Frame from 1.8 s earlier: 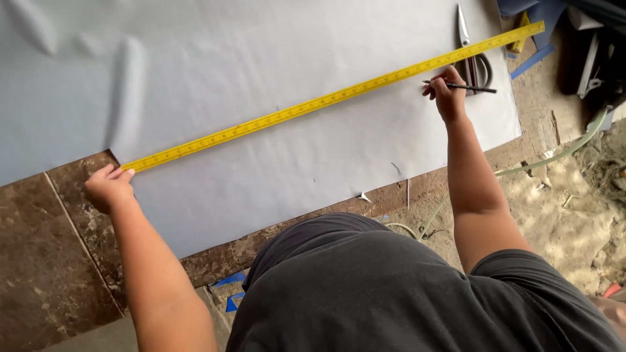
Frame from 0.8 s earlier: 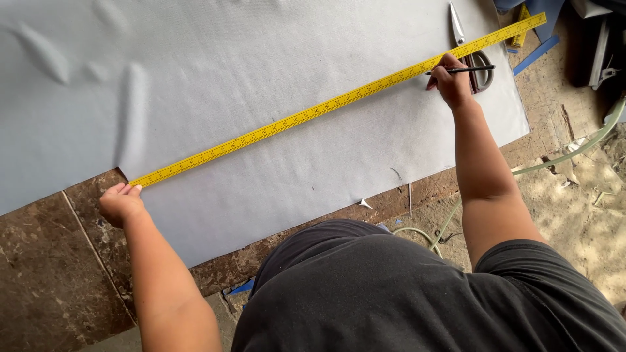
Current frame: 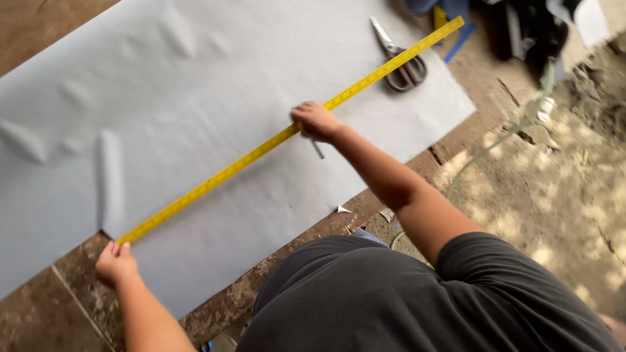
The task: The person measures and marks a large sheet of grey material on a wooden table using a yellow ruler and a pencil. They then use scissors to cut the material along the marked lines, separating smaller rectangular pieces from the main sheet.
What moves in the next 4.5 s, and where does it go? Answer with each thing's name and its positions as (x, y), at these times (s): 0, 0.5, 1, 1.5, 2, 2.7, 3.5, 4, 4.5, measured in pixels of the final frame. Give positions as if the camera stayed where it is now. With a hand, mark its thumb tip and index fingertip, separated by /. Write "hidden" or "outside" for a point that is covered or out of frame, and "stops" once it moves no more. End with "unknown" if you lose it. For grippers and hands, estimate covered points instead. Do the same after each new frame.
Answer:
long yellow ruler: (291, 131) (360, 218) (379, 186) (380, 168) (376, 165) (367, 155) (366, 150) (370, 152) (272, 83)
black pencil: (314, 143) (383, 198) (463, 265) (461, 256) (442, 196) (380, 102) (332, 60) (415, 150) (408, 199)
left hand: (127, 242)/(111, 238) (238, 175)/(220, 164) (354, 149)/(340, 125) (370, 153)/(355, 124) (370, 154)/(349, 125) (368, 154)/(346, 128) (366, 152)/(345, 124) (369, 151)/(348, 124) (346, 148)/(357, 145)
right hand: (303, 126)/(297, 124) (359, 222)/(373, 212) (426, 250)/(441, 250) (424, 236)/(439, 240) (421, 176)/(429, 171) (358, 103)/(360, 107) (315, 68)/(318, 73) (416, 116)/(415, 120) (376, 180)/(385, 179)

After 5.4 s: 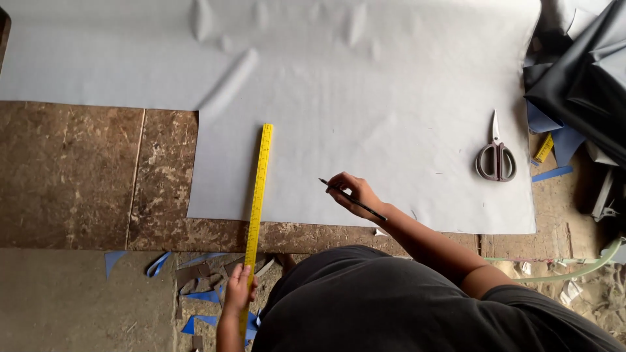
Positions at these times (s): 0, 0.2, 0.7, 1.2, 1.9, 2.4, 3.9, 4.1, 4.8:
long yellow ruler: (254, 225) (256, 225) (254, 222) (253, 223) (254, 218) (257, 209) (259, 206) (259, 205) (81, 163)
black pencil: (353, 200) (341, 205) (276, 201) (281, 200) (281, 184) (281, 177) (288, 99) (279, 97) (319, 159)
left hand: (249, 265)/(254, 270) (251, 263)/(257, 258) (249, 261)/(255, 259) (259, 253)/(257, 253) (252, 245)/(253, 250) (253, 245)/(254, 251) (254, 244)/(255, 250) (253, 244)/(256, 250) (146, 147)/(146, 151)
right hand: (332, 193)/(330, 185) (319, 200)/(318, 194) (266, 199)/(256, 190) (278, 190)/(263, 186) (268, 177)/(264, 183) (271, 172)/(268, 175) (273, 108)/(274, 108) (270, 104)/(270, 106) (304, 151)/(301, 145)

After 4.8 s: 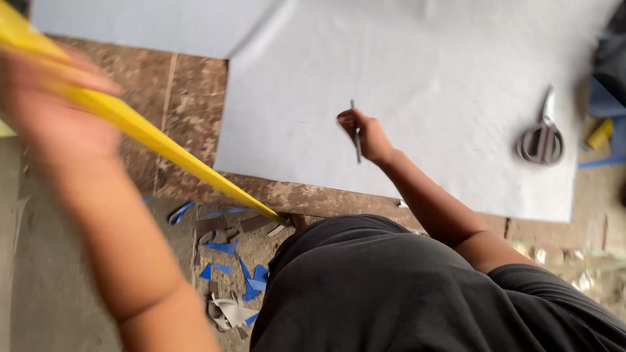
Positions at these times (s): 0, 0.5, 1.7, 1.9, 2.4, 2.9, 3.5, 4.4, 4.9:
long yellow ruler: (122, 117) (290, 113) (353, 144) (351, 154) (355, 145) (346, 144) (364, 147) (356, 145) (333, 98)
black pencil: (356, 132) (473, 169) (483, 160) (487, 178) (487, 176) (490, 175) (288, 122) (504, 166) (468, 111)
left hand: (185, 106)/(185, 109) (231, 102)/(227, 109) (282, 138)/(248, 134) (284, 147)/(249, 138) (285, 132)/(242, 122) (285, 135)/(246, 124) (287, 138)/(251, 124) (287, 134)/(247, 121) (261, 87)/(220, 79)
right hand: (341, 121)/(338, 115) (448, 183)/(461, 151) (476, 158)/(485, 149) (475, 171)/(486, 169) (481, 168)/(484, 163) (477, 169)/(487, 164) (275, 119)/(274, 120) (481, 177)/(490, 158) (454, 119)/(458, 112)

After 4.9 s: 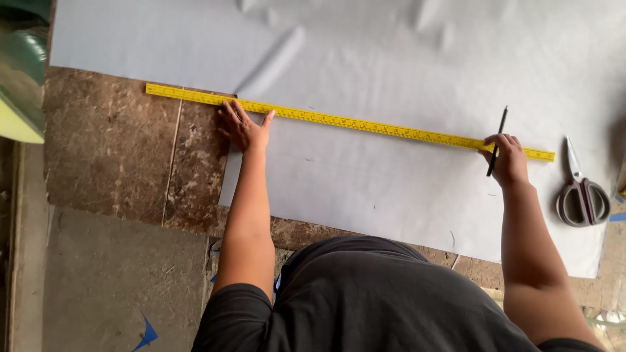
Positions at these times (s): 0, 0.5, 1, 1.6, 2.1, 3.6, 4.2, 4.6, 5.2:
long yellow ruler: (347, 122) (345, 103) (346, 108) (357, 105) (355, 120) hidden (210, 17) stops
black pencil: (498, 142) (545, 143) (406, 73) (367, 76) (536, 129) hidden hidden hidden hidden
large scissors with dark handles: (579, 188) (579, 188) (579, 188) (579, 188) (579, 188) (579, 204) (391, 285) (384, 262) (386, 241)
left hand: (273, 110)/(231, 100) (275, 107)/(235, 92) (281, 109)/(240, 93) (286, 109)/(247, 93) (280, 110)/(241, 100) (366, 227)/(362, 203) (372, 220)/(376, 216) (370, 231)/(368, 230) (371, 231)/(369, 229)
right hand: (481, 149)/(485, 142) (522, 148)/(530, 141) (401, 73)/(396, 69) (352, 92)/(354, 101) (524, 136)/(514, 131) (556, 219)/(593, 210) (387, 274)/(378, 282) (375, 252)/(372, 262) (379, 229)/(376, 237)

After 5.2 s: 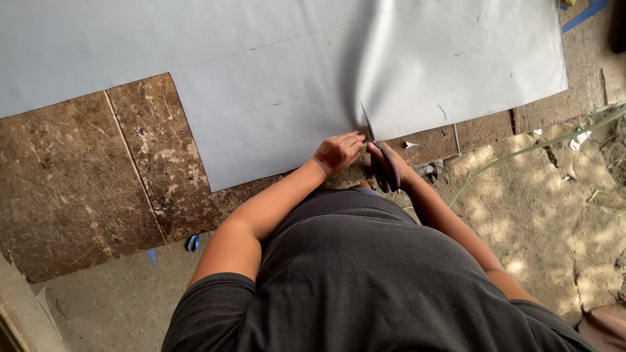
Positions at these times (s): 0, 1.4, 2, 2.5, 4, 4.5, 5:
large scissors with dark handles: (378, 153) (380, 104) (376, 80) (344, 92) (295, 15) (372, 71) (412, 79)
small rectangular grey and black piece of material: hidden hidden hidden hidden (268, 122) (253, 109) (267, 108)
left hand: (361, 149)/(358, 148) (370, 124)/(354, 103) (360, 130)/(359, 110) (363, 131)/(363, 112) (192, 181)/(209, 183) (284, 106)/(243, 89) (243, 131)/(209, 128)
right hand: (367, 143)/(367, 154) (367, 95)/(377, 110) (372, 99)/(374, 92) (340, 109)/(342, 101) (286, 26)/(287, 27) (362, 68)/(368, 81) (399, 79)/(400, 82)

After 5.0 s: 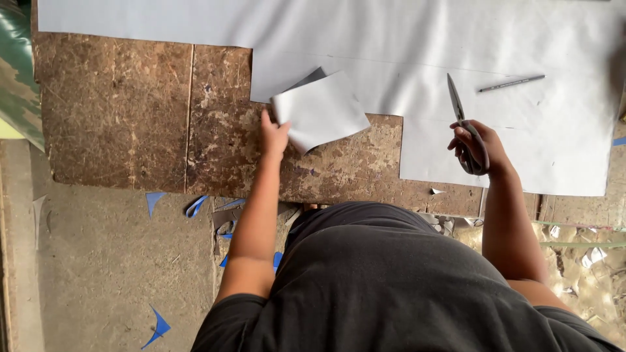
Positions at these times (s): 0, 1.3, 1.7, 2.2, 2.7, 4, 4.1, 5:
large scissors with dark handles: (465, 130) (382, 94) (383, 93) (415, 108) (388, 118) (414, 122) (424, 128) (493, 174)
small rectangular grey and black piece of material: (321, 110) (307, 116) (322, 133) (313, 140) (312, 139) (303, 144) (307, 148) (353, 154)
left hand: (292, 121)/(262, 108) (292, 130)/(294, 97) (289, 125)/(271, 101) (281, 142)/(268, 131) (276, 143)/(268, 130) (242, 146)/(240, 144) (245, 152)/(241, 141) (304, 134)/(297, 130)
right hand: (453, 125)/(451, 129) (360, 116)/(370, 90) (367, 111)/(368, 91) (395, 107)/(404, 104) (371, 121)/(379, 115) (374, 131)/(398, 107) (381, 133)/(407, 116) (430, 160)/(471, 149)

